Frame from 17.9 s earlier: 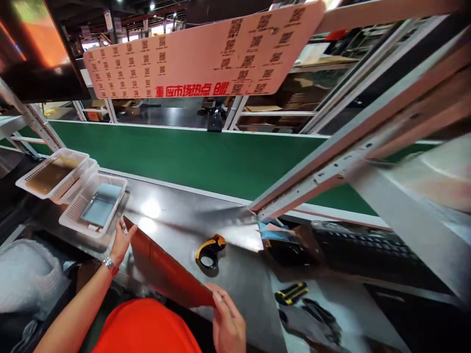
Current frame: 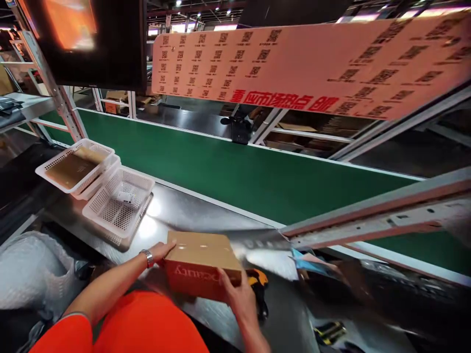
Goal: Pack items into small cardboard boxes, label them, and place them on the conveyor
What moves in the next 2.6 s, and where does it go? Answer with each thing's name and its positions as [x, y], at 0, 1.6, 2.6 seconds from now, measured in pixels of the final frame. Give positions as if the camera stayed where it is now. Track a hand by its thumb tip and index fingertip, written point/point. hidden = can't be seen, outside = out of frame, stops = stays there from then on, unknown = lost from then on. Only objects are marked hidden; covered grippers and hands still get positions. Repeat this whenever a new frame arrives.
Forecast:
small cardboard box with white lettering: [202, 265] [196, 249] [205, 255]
white shipping label: [128, 200] [159, 211] [208, 288]
left hand: [177, 240]/[174, 259] [160, 210]/[156, 219] [207, 281]/[199, 287]
right hand: [218, 267]/[226, 259] [197, 241]/[204, 236] [217, 328]/[204, 312]

